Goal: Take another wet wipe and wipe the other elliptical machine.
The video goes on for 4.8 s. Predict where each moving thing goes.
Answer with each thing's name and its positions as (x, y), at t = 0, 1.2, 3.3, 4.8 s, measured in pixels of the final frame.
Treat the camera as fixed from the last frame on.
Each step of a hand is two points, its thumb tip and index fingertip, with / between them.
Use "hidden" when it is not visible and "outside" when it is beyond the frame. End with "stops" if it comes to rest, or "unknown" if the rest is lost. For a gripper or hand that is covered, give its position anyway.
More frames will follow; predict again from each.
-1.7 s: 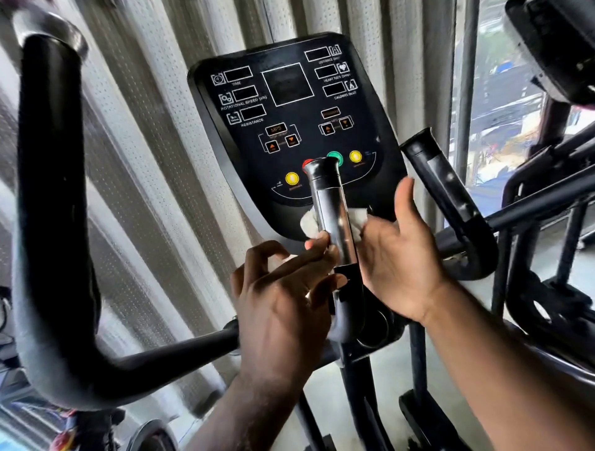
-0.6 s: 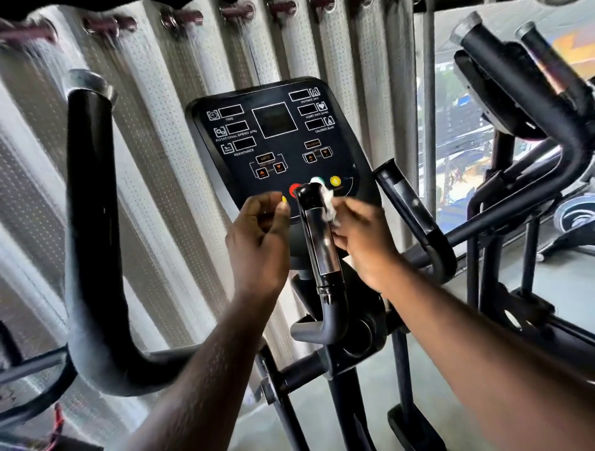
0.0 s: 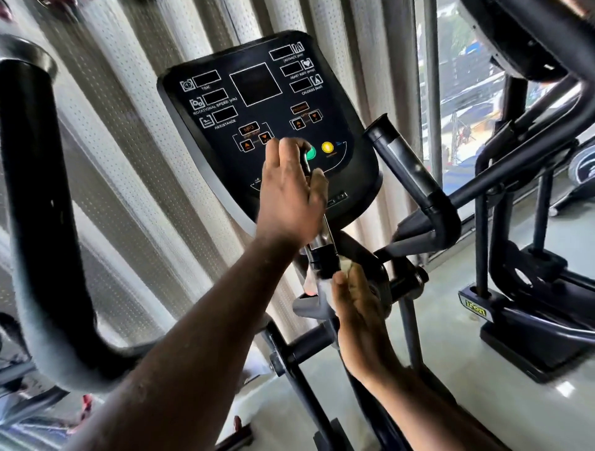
white wet wipe: (340, 270) (351, 309) hidden hidden
left hand: (313, 174)/(307, 156) (311, 172)/(304, 154) (199, 377)/(172, 378) unknown
right hand: (333, 272)/(324, 265) (347, 315)/(345, 286) (291, 324)/(295, 332) unknown

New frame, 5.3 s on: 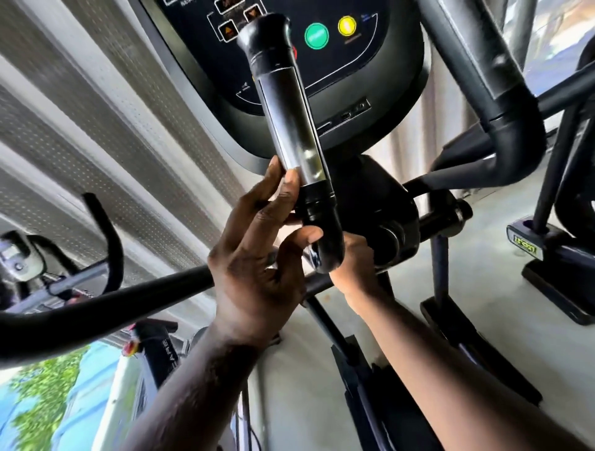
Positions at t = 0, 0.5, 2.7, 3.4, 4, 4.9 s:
white wet wipe: hidden hidden (272, 123) (361, 58) outside (370, 2)

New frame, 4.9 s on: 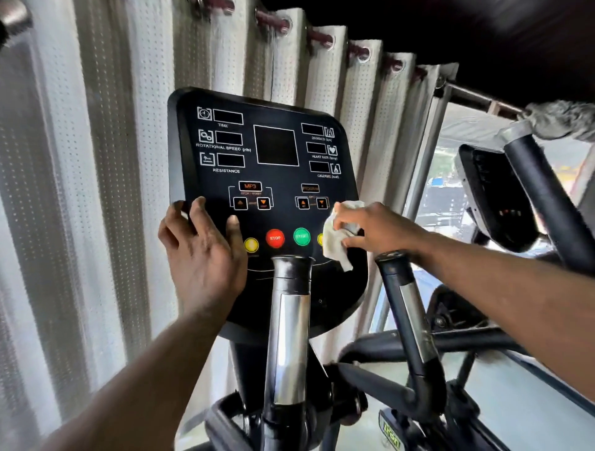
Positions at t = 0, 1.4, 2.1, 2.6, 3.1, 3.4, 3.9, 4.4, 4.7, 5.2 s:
white wet wipe: (340, 232) (299, 113) (218, 116) (190, 108) (218, 220) (288, 211) (309, 245) (343, 203) (337, 180) (277, 152)
left hand: (229, 219)/(197, 204) (216, 220)/(188, 204) (201, 224)/(184, 207) (175, 236)/(167, 214) (149, 253)/(151, 232) (177, 230)/(169, 211) (190, 233)/(174, 212) (187, 238)/(173, 214) stops
right hand: (354, 238)/(347, 225) (319, 135)/(318, 110) (224, 136)/(224, 103) (188, 138)/(187, 105) (230, 258)/(225, 229) (257, 247)/(265, 220) (306, 274)/(309, 252) (308, 215)/(323, 187) (312, 188)/(328, 167) (249, 182)/(251, 149)

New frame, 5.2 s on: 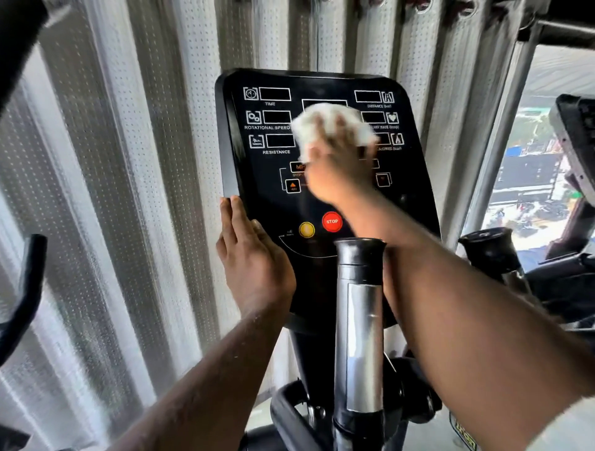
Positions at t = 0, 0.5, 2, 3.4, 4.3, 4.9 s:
white wet wipe: (330, 126) (263, 118) (361, 80) (233, 102) (283, 138) (352, 163)
left hand: (244, 225)/(227, 202) (247, 226)/(229, 200) (254, 232)/(238, 203) (253, 243)/(232, 205) (251, 238)/(236, 209) (252, 234)/(237, 208)
right hand: (301, 162)/(302, 126) (273, 144)/(262, 110) (344, 101)/(362, 76) (236, 136)/(229, 100) (279, 167)/(274, 130) (341, 191)/(347, 160)

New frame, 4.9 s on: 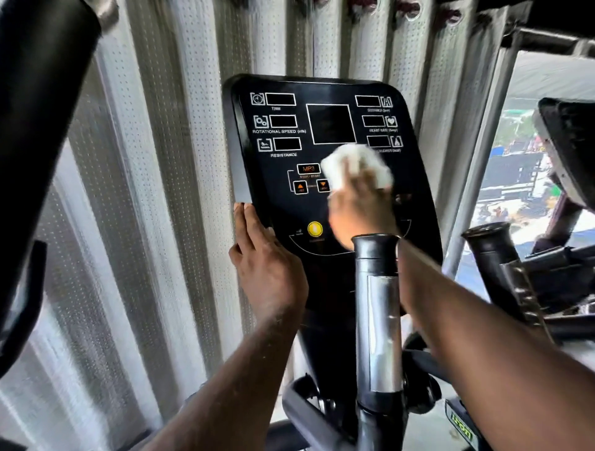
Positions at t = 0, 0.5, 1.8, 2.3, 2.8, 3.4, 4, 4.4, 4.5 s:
white wet wipe: (356, 165) (284, 176) (388, 133) (387, 159) (386, 191) (315, 92) (268, 207) (371, 268) (410, 266)
right hand: (346, 191)/(350, 162) (299, 193)/(289, 158) (361, 146)/(375, 125) unknown

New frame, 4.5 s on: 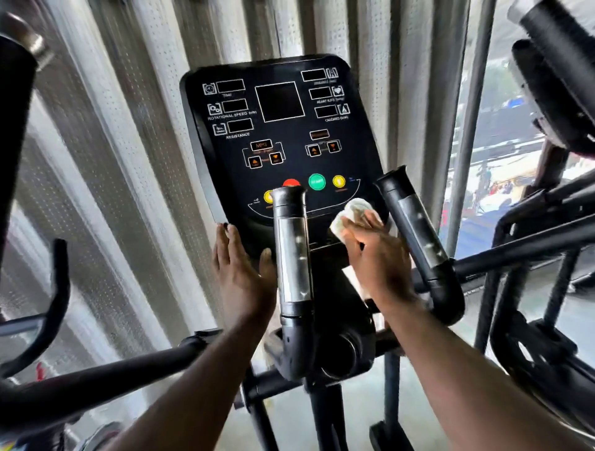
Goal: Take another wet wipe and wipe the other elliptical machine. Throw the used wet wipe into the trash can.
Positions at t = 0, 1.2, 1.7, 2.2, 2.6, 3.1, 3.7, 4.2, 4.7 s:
white wet wipe: (353, 218) (360, 216) (365, 197) (326, 264) (327, 298) (272, 427) outside hidden hidden
left hand: (257, 252)/(237, 228) (245, 275)/(246, 239) (252, 286)/(245, 239) (256, 312)/(268, 294) (225, 348)/(241, 336) (161, 434)/(179, 423) outside unknown
right hand: (353, 230)/(348, 219) (355, 238)/(352, 212) (373, 214)/(373, 192) (303, 304)/(299, 295) (333, 321)/(319, 304) (288, 433)/(267, 417) outside unknown

